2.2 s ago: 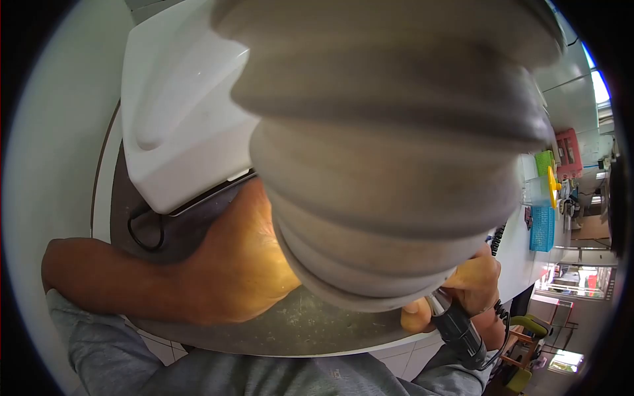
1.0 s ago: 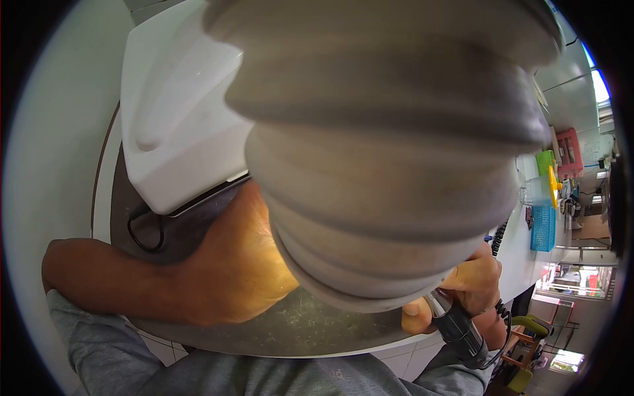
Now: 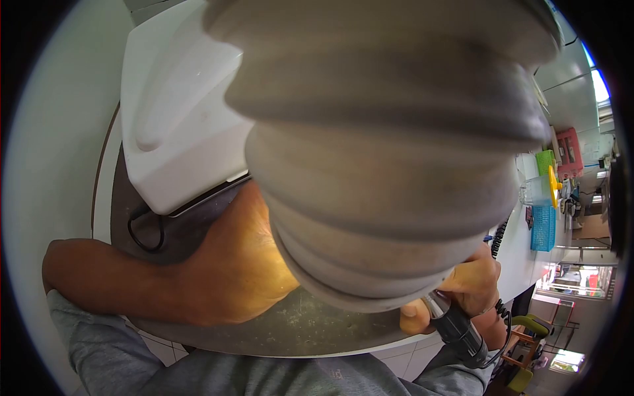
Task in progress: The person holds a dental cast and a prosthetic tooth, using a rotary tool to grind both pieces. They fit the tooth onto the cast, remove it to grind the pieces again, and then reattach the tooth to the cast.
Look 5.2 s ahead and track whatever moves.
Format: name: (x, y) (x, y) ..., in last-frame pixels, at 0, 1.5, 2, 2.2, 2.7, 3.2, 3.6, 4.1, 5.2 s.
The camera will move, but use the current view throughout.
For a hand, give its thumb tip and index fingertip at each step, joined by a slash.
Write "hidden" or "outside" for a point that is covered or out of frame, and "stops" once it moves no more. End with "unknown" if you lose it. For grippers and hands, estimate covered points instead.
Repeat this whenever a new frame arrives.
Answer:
left hand: (326, 241)/(329, 186) (330, 218)/(338, 189) (318, 235)/(326, 199) (309, 208)/(329, 191) (275, 164)/(332, 173) (275, 163)/(332, 171) (274, 167)/(317, 167) (281, 168)/(329, 169) (274, 163)/(330, 169)

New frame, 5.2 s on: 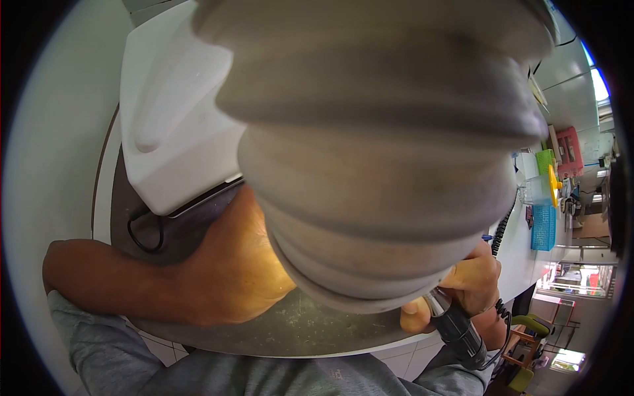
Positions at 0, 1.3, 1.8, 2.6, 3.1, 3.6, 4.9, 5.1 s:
left hand: (277, 162)/(333, 169) (287, 186)/(330, 182) (278, 187)/(325, 188) (275, 169)/(331, 179) (275, 167)/(326, 172) (330, 248)/(328, 192) (339, 252)/(335, 193) (340, 247)/(329, 187)

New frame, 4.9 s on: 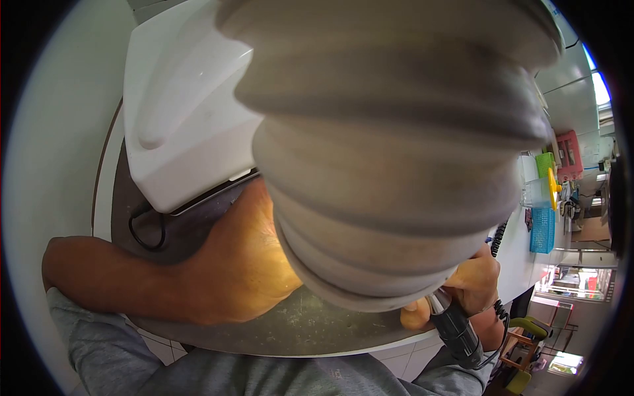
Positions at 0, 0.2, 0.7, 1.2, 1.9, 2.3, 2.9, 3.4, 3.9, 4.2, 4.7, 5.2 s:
black rotary tool handpiece: (453, 326) (453, 325) (494, 289) (480, 300) (473, 303) (463, 311) (469, 308) (473, 303) (491, 287) (495, 290) (494, 290) (540, 278)
left hand: (345, 251)/(342, 192) (346, 246)/(336, 186) (364, 258)/(370, 219) (359, 240)/(368, 225) (360, 245)/(373, 222) (371, 266)/(369, 240) (366, 258)/(370, 237) (366, 253)/(376, 226) (364, 248)/(374, 225) (373, 262)/(374, 224) (375, 266)/(376, 229) (356, 223)/(368, 219)
right hand: (384, 293)/(417, 260) (386, 291)/(421, 258) (418, 246)/(448, 186) (397, 245)/(421, 179) (385, 245)/(419, 182) (386, 254)/(417, 192) (389, 250)/(419, 189) (397, 244)/(415, 189) (446, 227)/(440, 179) (450, 229)/(440, 181) (453, 238)/(439, 180) (532, 271)/(506, 271)

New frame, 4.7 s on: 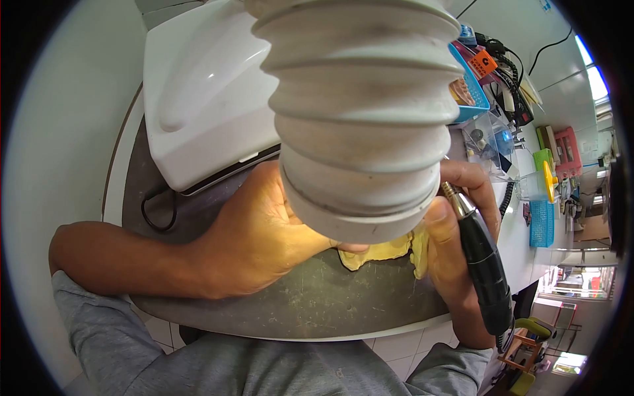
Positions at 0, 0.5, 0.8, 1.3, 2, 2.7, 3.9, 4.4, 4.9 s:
black rotary tool handpiece: (482, 253) (537, 260) (483, 237) (465, 207) (475, 216) stops
yellow full-arch dental cast: (373, 249) (373, 249) (373, 249) (373, 249) (373, 249) (360, 238) (394, 235) stops
small prosthetic tooth: hidden hidden hidden (365, 194) (369, 204) (421, 255) (417, 244) (418, 240) (416, 237)
left hand: (370, 235)/(371, 205) (352, 196)/(363, 194) (351, 186)/(359, 186) (354, 195)/(365, 176) (363, 203)/(359, 198) (351, 216)/(371, 190) (390, 268)/(384, 169) (390, 266)/(386, 175) (387, 262)/(385, 175)
right hand: (438, 205)/(426, 161) (528, 254)/(502, 255) (467, 259)/(479, 246) (451, 232)/(476, 211) (380, 220)/(388, 193) (416, 259)/(423, 235) (411, 254)/(432, 231) (410, 257)/(434, 232) (411, 257)/(428, 237)

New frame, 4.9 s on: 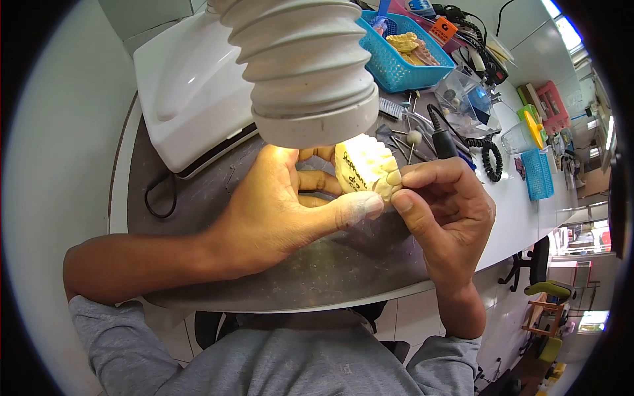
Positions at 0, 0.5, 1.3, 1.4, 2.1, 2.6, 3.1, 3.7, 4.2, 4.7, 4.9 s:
black rotary tool handpiece: (445, 147) (445, 147) (445, 147) (445, 147) (445, 147) (445, 147) (445, 147) (445, 147) (445, 147) (452, 162) (515, 142)
yellow full-arch dental cast: (367, 167) (361, 165) (369, 167) (368, 170) (371, 176) (372, 178) (375, 174) (373, 156) (367, 178) (356, 181) (360, 179)
small prosthetic tooth: (394, 177) (363, 176) hidden hidden hidden hidden hidden hidden (373, 181) (362, 184) hidden
left hand: (370, 204)/(357, 132) (349, 160)/(363, 139) (350, 202)/(359, 139) (349, 200)/(359, 137) (330, 205)/(347, 155) (315, 211)/(336, 163) (336, 206)/(356, 150) (345, 178)/(350, 142) (354, 205)/(344, 130) (351, 168)/(353, 140) (335, 164)/(353, 157)
right hand: (394, 198)/(406, 175) (405, 160)/(406, 113) (377, 174)/(379, 137) (377, 177)/(378, 139) (374, 181)/(379, 144) (375, 183)/(378, 145) (378, 184)/(381, 146) (392, 165)/(390, 134) (461, 170)/(478, 180) (442, 205)/(465, 211) (513, 183)/(493, 186)

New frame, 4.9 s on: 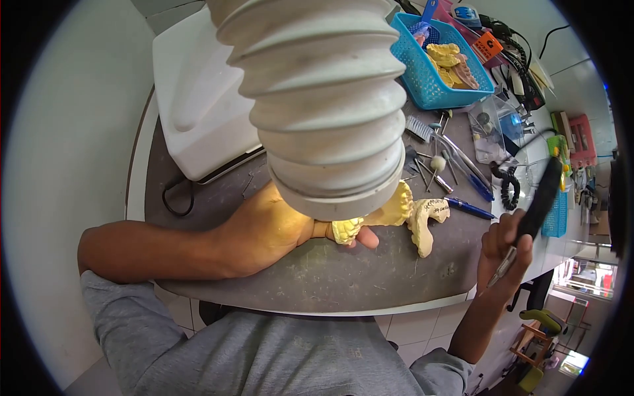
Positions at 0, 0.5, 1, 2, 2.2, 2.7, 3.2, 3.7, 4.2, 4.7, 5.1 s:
black rotary tool handpiece: (535, 210) (467, 246) (463, 247) (459, 249) (464, 262) (440, 272) (427, 276) (398, 270) (404, 272) (446, 252) (454, 249)
yellow full-arch dental cast: (374, 214) (373, 222) (371, 227) (380, 226) (378, 225) (372, 224) (377, 227) (382, 224) (367, 224) (367, 224) hidden
small prosthetic tooth: hidden hidden hidden (390, 227) (385, 216) (375, 217) hidden hidden hidden hidden hidden
left hand: (352, 197)/(373, 184) (347, 200)/(369, 207) (344, 197)/(368, 211) (360, 235)/(372, 165) (367, 250)/(373, 161) (363, 242)/(375, 189) (356, 231)/(369, 189) (338, 203)/(341, 180) (335, 191)/(343, 163) (349, 208)/(359, 162) (334, 202)/(350, 152)
right hand: (524, 235)/(505, 229) (396, 221)/(425, 175) (391, 225)/(418, 182) (395, 214)/(423, 179) (389, 243)/(426, 196) (374, 239)/(410, 215) (367, 242)/(397, 222) (384, 243)/(379, 229) (371, 246)/(393, 217) (358, 214)/(392, 163) (390, 222)/(416, 149)

